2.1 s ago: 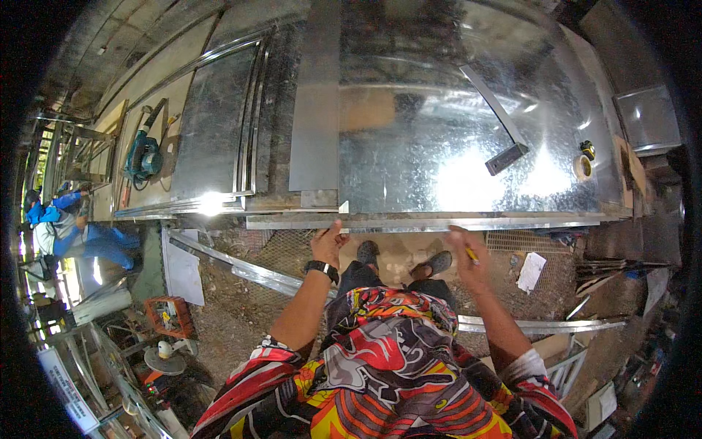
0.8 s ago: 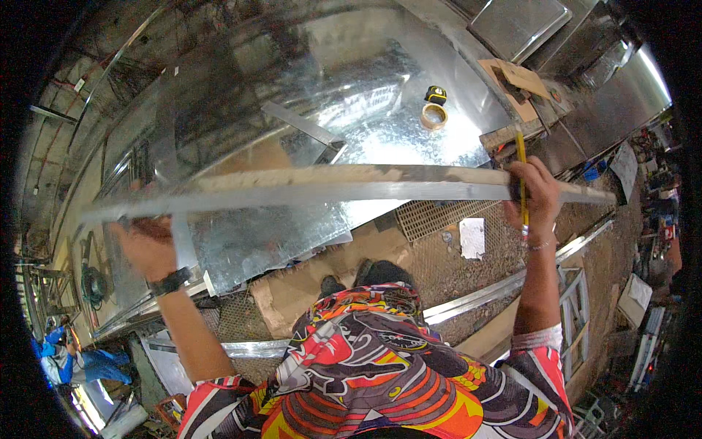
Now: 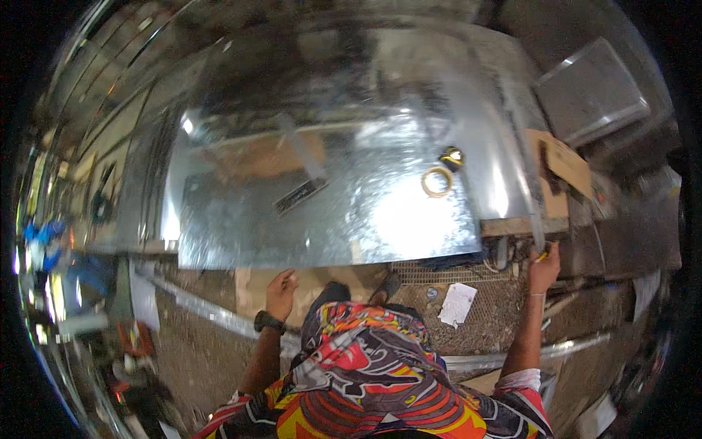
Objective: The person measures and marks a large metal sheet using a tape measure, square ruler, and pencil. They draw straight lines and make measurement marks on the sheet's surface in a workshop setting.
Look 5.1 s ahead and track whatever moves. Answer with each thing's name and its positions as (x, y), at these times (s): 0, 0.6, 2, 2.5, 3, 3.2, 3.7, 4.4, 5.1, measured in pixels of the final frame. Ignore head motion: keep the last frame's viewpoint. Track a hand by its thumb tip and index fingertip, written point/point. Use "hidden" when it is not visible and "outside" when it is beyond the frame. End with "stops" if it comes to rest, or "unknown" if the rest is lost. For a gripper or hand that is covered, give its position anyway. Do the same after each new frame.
long metal strip: (523, 181) (518, 136) (516, 173) stops
yellow and black pencil: (542, 256) (539, 191) (479, 201) (459, 253) (423, 248) (427, 244) (418, 248) (384, 288) (391, 277)
left hand: (295, 279)/(292, 271) (302, 351)/(302, 350) (478, 348)/(482, 319) outside (344, 383)/(339, 378) (362, 394)/(357, 391) (244, 302)/(226, 293) (264, 231)/(235, 206) unknown
right hand: (532, 246)/(548, 241) (530, 185)/(541, 182) (474, 192)/(474, 180) (453, 244)/(454, 229) (418, 241)/(413, 230) (419, 243)/(417, 229) (412, 244)/(415, 233) (372, 280)/(376, 276) (379, 261)/(379, 255)

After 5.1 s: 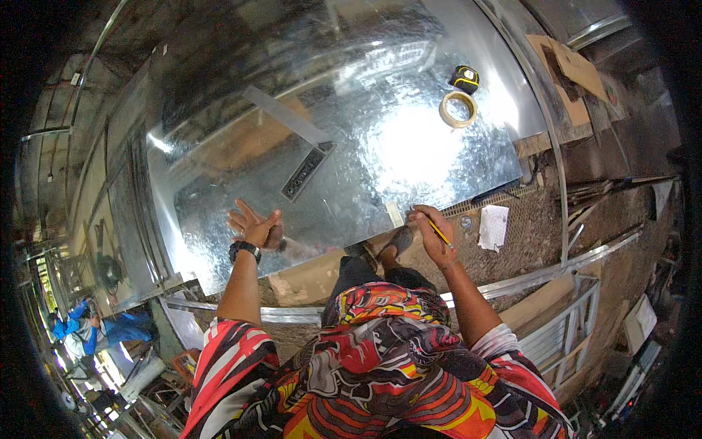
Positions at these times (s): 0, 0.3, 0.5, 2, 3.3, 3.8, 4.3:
yellow and black pencil: (438, 230) (441, 230) (441, 225) (363, 136) (250, 246) (252, 253) (243, 275)
steel try square with black handle: (307, 132) (307, 132) (307, 132) (318, 120) (208, 293) (204, 291) (203, 305)
right hand: (420, 216)/(417, 208) (424, 214)/(421, 208) (422, 212)/(422, 204) (353, 139)/(368, 122) (242, 254)/(234, 241) (246, 260)/(243, 249) (239, 275)/(229, 275)

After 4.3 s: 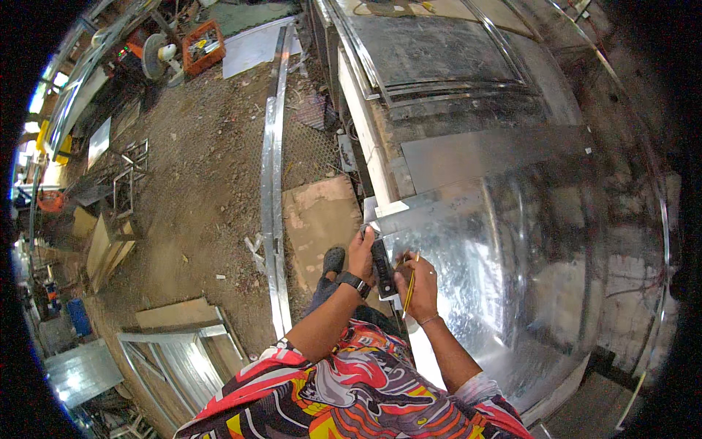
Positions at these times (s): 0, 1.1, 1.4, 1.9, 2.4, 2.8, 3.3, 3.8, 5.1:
yellow and black pencil: (410, 288) (480, 281) (437, 265) (408, 274) (435, 252) (413, 271) (414, 274) (432, 252) (419, 224)
steel try square with black handle: (391, 241) (431, 204) (418, 209) (389, 213) (406, 220) (400, 227) (393, 241) (389, 225) (398, 213)
left hand: (370, 225)/(376, 229) (400, 164)/(382, 125) (360, 213)/(367, 215) (392, 194)/(387, 190) (385, 204)/(386, 194) (386, 197)/(391, 185) (369, 231)/(369, 223) (352, 224)/(363, 229) (380, 233)/(375, 227)
right hand: (406, 274)/(408, 261) (449, 265)/(460, 255) (422, 249)/(432, 249) (401, 256)/(413, 255) (427, 244)/(438, 236) (411, 254)/(425, 256) (415, 260)/(422, 259) (424, 242)/(427, 237) (401, 222)/(413, 197)

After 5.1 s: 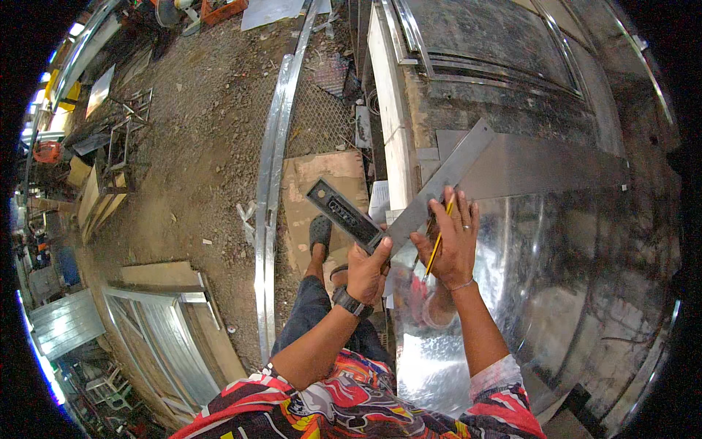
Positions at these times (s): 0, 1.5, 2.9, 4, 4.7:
yellow and black pencil: (439, 238) (435, 235) (435, 233) (412, 180) (410, 176)
right hand: (416, 231)/(438, 201) (412, 231)/(432, 199) (413, 228)/(434, 197) (393, 199)/(398, 203) (395, 193)/(401, 195)

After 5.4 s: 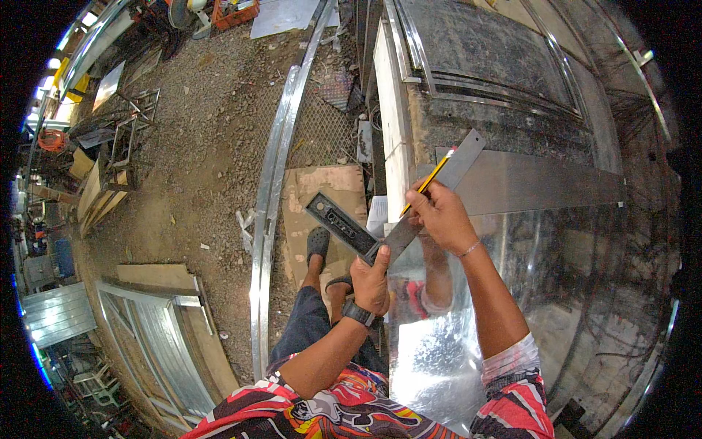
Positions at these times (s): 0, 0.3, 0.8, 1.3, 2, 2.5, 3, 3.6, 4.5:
yellow and black pencil: (428, 181) (428, 184) (421, 187) (415, 198) (460, 422) outside outside (339, 436) outside
steel try square with black handle: (404, 232) (405, 232) (404, 231) (401, 237) (420, 327) (398, 435) (382, 436) (384, 430) (396, 427)
left hand: (387, 246)/(384, 244) (387, 246)/(384, 244) (387, 247)/(383, 243) (387, 246)/(386, 240) (408, 392)/(408, 370) outside (332, 431)/(363, 437) (361, 409)/(380, 426) (385, 420)/(380, 417)
right hand: (408, 194)/(413, 198) (407, 198)/(412, 201) (402, 201)/(410, 206) (398, 210)/(398, 213) (468, 407)/(466, 396) (371, 436)/(372, 414) outside/(361, 430) (327, 433)/(351, 425) outside

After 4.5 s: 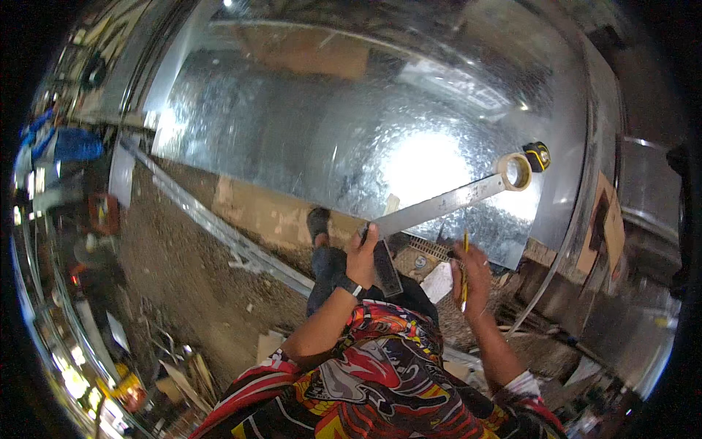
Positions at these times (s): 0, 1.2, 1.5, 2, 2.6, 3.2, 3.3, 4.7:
yellow and black pencil: (465, 271) (452, 222) (451, 220) (449, 220) (456, 223) (457, 228) (457, 228) (459, 209)
left hand: (375, 224)/(381, 229) (393, 230)/(396, 227) (389, 223)/(393, 220) (373, 225)/(377, 221) (387, 226)/(396, 229) (390, 230)/(397, 230) (389, 228)/(395, 231) (389, 226)/(396, 223)
right hand: (455, 264)/(455, 248) (443, 221)/(435, 209) (441, 219)/(433, 206) (441, 217)/(432, 208) (448, 224)/(439, 211) (447, 224)/(440, 215) (447, 223)/(440, 215) (448, 206)/(443, 198)

